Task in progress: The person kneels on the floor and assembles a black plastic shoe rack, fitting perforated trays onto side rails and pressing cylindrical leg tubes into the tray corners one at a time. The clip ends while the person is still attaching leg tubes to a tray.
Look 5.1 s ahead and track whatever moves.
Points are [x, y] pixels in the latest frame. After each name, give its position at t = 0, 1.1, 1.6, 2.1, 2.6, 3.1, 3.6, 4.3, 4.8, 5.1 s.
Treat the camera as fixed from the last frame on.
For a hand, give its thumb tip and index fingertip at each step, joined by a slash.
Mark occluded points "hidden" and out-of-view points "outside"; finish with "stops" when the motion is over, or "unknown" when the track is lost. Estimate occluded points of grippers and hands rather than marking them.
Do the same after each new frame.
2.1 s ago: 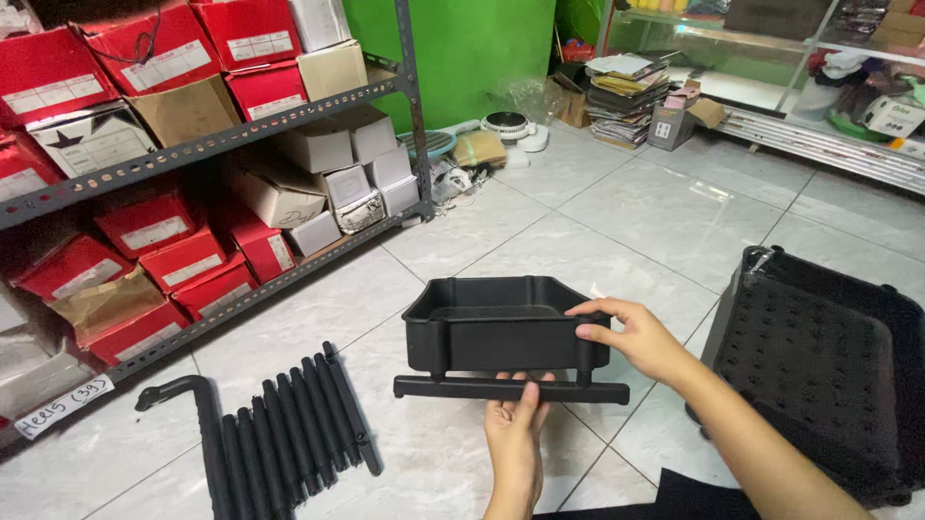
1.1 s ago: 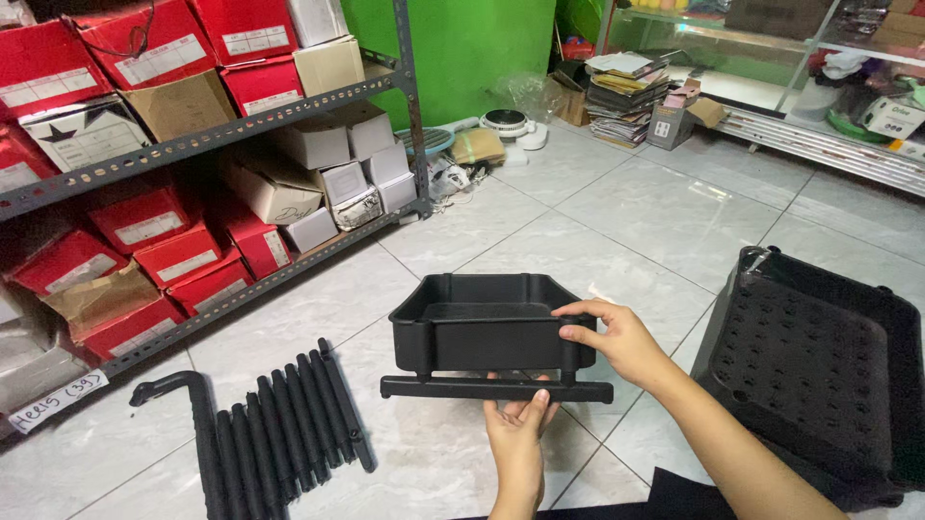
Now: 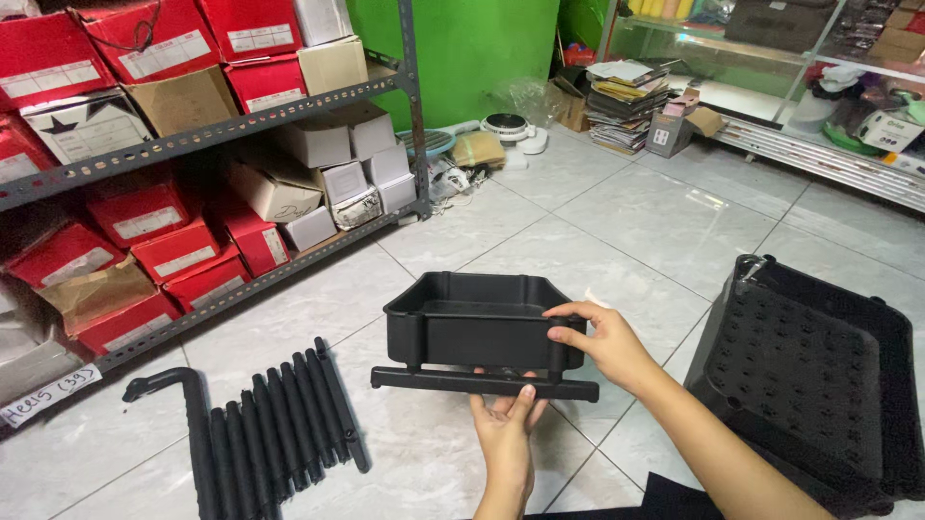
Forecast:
black perforated plastic tray: [486, 318] [485, 319] [489, 319] [511, 320] [521, 321] [530, 320] [529, 320] [524, 329] [516, 334] [511, 340]
black side rail with pegs: [484, 384] [486, 377] [492, 380] [522, 380] [535, 377] [547, 383] [550, 377] [540, 408] [516, 432] [514, 436]
left hand: [529, 390]/[482, 363] [515, 377]/[474, 360] [511, 378]/[485, 366] [491, 377]/[482, 370] [466, 383]/[476, 380] [456, 386]/[465, 386] [455, 384]/[467, 386] [452, 414]/[447, 410] [447, 430]/[422, 407] [451, 440]/[457, 395]
right hand: [552, 335]/[546, 320] [553, 394]/[565, 310] [565, 389]/[570, 319] [540, 402]/[545, 314] [526, 393]/[513, 305] [496, 397]/[493, 306] [501, 395]/[484, 315] [492, 424]/[481, 351] [497, 405]/[497, 397] [495, 416]/[495, 409]

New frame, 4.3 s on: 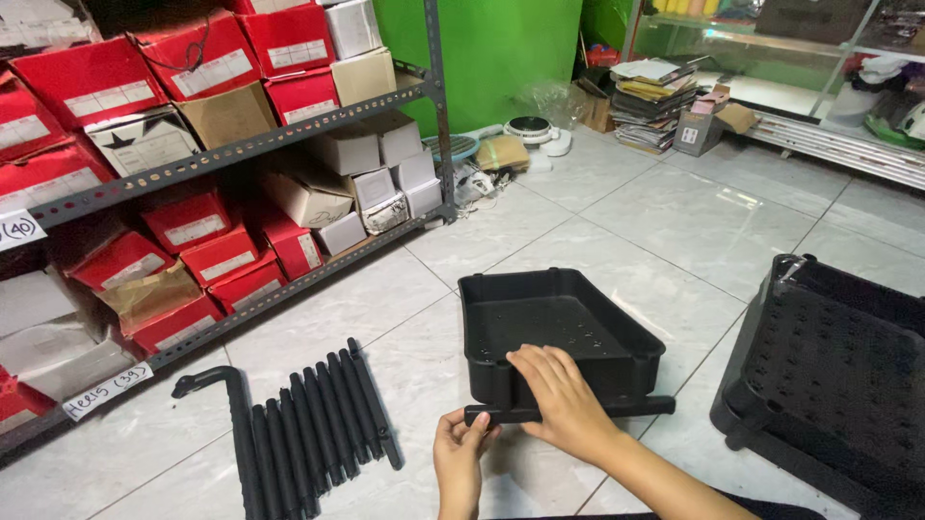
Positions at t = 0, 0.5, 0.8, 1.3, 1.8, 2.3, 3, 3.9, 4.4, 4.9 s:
black perforated plastic tray: [552, 332] [544, 339] [540, 346] [538, 346] [531, 350] [533, 339] [536, 346] [533, 359] stops
black side rail with pegs: [569, 410] [546, 434] [543, 438] [544, 442] [589, 427] [606, 402] hidden hidden hidden hidden
left hand: [481, 415]/[476, 411] [477, 431]/[451, 408] [481, 440]/[487, 397] [471, 434]/[484, 426] [536, 452]/[541, 440] [474, 391]/[484, 365] [508, 407]/[519, 386] [467, 444]/[469, 422] [486, 459]/[491, 451] [522, 461]/[512, 449]
right hand: [522, 425]/[511, 353] [527, 407]/[526, 399] [524, 419]/[524, 412] [530, 434]/[529, 425] [581, 426]/[574, 423] [504, 413]/[507, 379] [567, 428]/[544, 400] [523, 431]/[511, 403] [551, 438]/[523, 432] [541, 461]/[525, 441]

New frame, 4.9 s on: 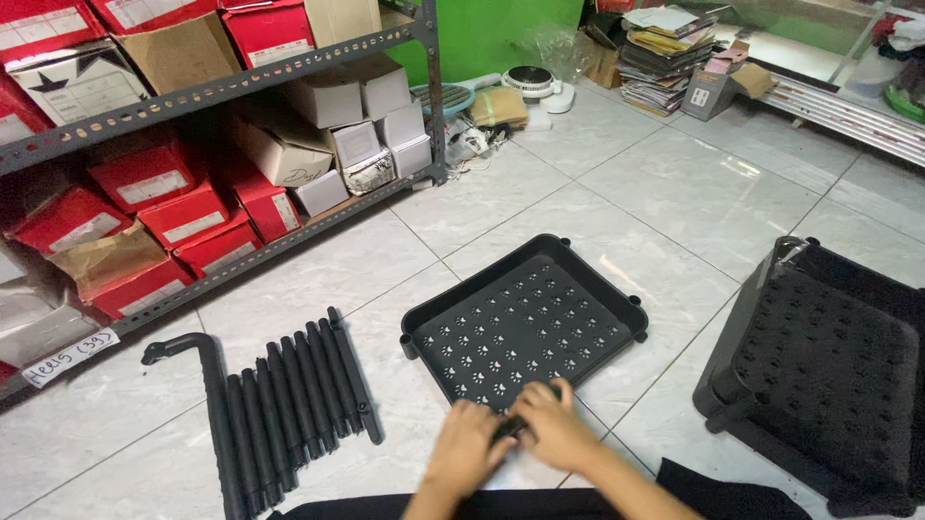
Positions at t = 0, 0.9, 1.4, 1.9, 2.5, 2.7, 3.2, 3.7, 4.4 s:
black side rail with pegs: [356, 376] [356, 376] [356, 376] [356, 376] [356, 376] [356, 376] [355, 369] [364, 379] [448, 393]
left hand: [504, 438]/[495, 424] [490, 416]/[488, 396] [542, 417]/[534, 408] [533, 425]/[529, 409] [332, 390]/[336, 380] [330, 395]/[331, 376] [339, 390]/[333, 373] [334, 370]/[330, 359] [397, 387]/[397, 370]
right hand: [524, 437]/[508, 416] [547, 443]/[533, 427] [604, 424]/[577, 416] [577, 420]/[553, 396] [385, 398]/[379, 376] [359, 421]/[358, 383] [361, 422]/[358, 396] [393, 439]/[379, 415] [517, 428]/[501, 402]

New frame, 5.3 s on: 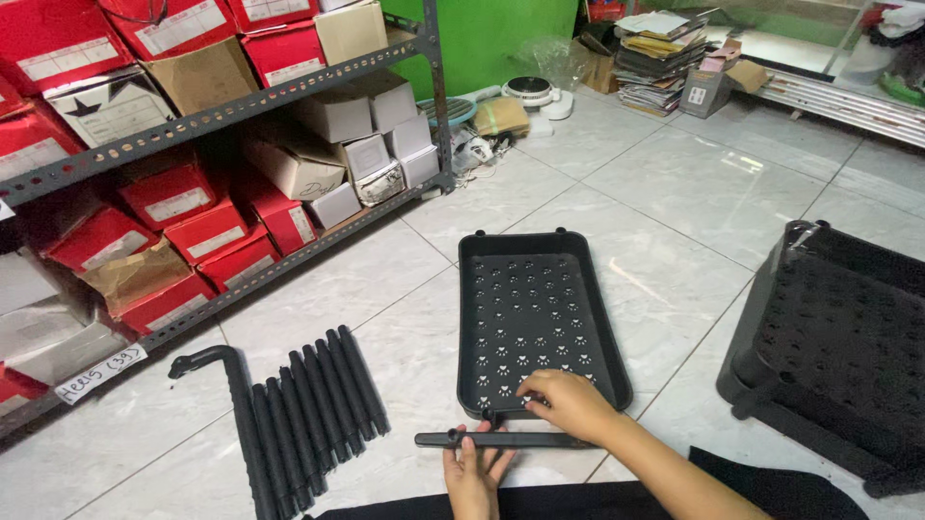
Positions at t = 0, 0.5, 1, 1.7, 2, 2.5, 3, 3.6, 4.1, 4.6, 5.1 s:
black perforated plastic tray: [538, 324] [542, 323] [546, 301] [549, 285] [550, 286] [551, 286] [550, 288] [537, 283] [529, 279] stops
black side rail with pegs: [509, 439] [519, 445] [528, 434] [547, 385] [542, 377] [541, 372] [538, 365] [547, 358] [534, 347] stops
left hand: [465, 438]/[463, 426] [485, 436]/[484, 430] [485, 425]/[482, 417] [508, 377]/[501, 364] [502, 369]/[496, 357] [502, 363]/[500, 352] [500, 356]/[495, 341] [500, 354]/[504, 346] [554, 351]/[538, 335] stops
right hand: [528, 408]/[523, 394] [517, 412]/[508, 405] [514, 366]/[502, 353] [507, 317]/[496, 304] [507, 318]/[495, 304] [508, 319]/[495, 307] [520, 320]/[504, 293] [595, 301]/[597, 299] [586, 290]/[588, 290] [582, 291]/[588, 287] [577, 316]/[585, 279]

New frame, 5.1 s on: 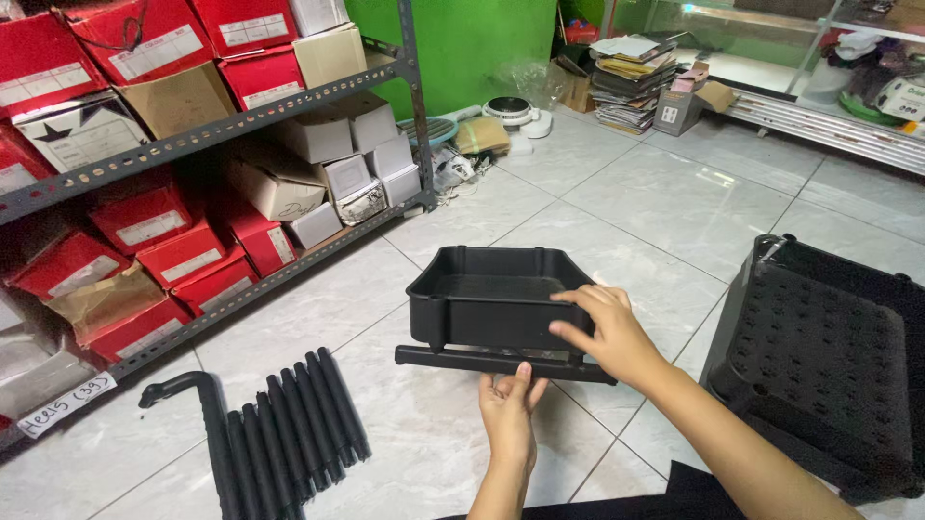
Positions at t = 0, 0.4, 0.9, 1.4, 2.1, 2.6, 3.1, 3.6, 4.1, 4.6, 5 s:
black perforated plastic tray: [503, 296] [503, 294] [503, 295] [513, 296] [532, 290] [534, 292] [535, 295] [536, 295] [533, 302] [521, 323] [516, 329]
black side rail with pegs: [507, 364] [506, 360] [506, 357] [519, 357] [544, 349] [547, 355] [547, 355] [546, 357] [544, 373] [532, 409] [524, 425]
left hand: [525, 365]/[510, 353] [523, 360]/[507, 351] [520, 360]/[501, 352] [445, 360]/[445, 356] [467, 358]/[471, 354] [472, 379]/[427, 299] [457, 375]/[460, 290] [456, 372]/[462, 297] [463, 398]/[468, 311] [481, 398]/[471, 371] [478, 429]/[470, 404]
right hand: [551, 333]/[558, 296] [568, 384]/[585, 289] [570, 369]/[580, 302] [583, 367]/[589, 290] [506, 364]/[510, 285] [511, 369]/[512, 289] [509, 370]/[504, 290] [510, 369]/[500, 296] [552, 388]/[548, 300] [544, 400]/[538, 355] [547, 403]/[535, 395]

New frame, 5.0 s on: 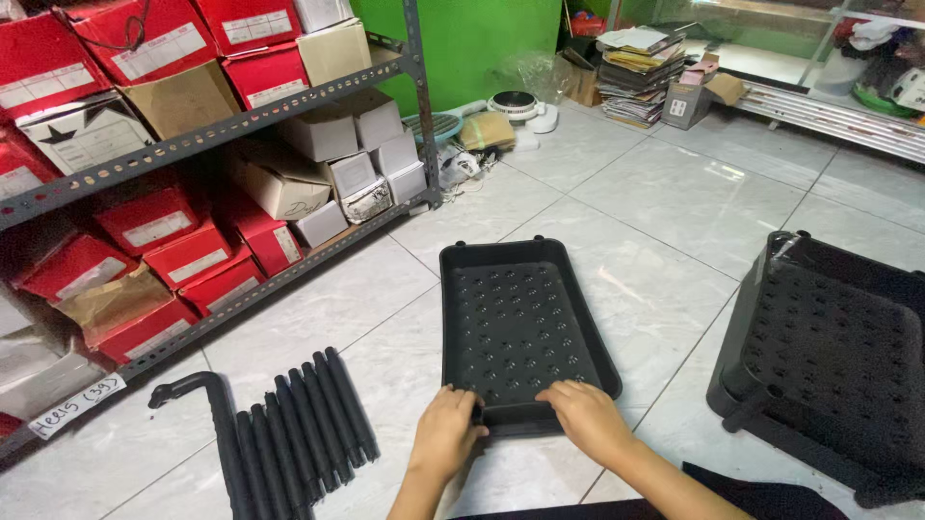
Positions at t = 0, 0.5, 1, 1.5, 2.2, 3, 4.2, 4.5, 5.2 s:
black side rail with pegs: [532, 429] [532, 435] [536, 438] [530, 441] stops
black cylindrical leg tube: [351, 403] [351, 403] [351, 403] [351, 403] [351, 403] [345, 403] [479, 349] [488, 363] [487, 394]
left hand: [485, 433]/[477, 407] [488, 441]/[482, 422] [488, 445]/[481, 424] [495, 447]/[484, 418] [310, 430]/[292, 412] [340, 437]/[321, 405] [475, 448]/[458, 395] [474, 463]/[468, 429] [480, 456]/[465, 438]
right hand: [555, 406]/[543, 398] [557, 419]/[543, 407] [556, 422]/[545, 410] [538, 422]/[531, 398] [359, 417]/[365, 393] [345, 413]/[355, 400] [475, 375]/[476, 353] [487, 394]/[480, 359] [488, 422]/[474, 388]

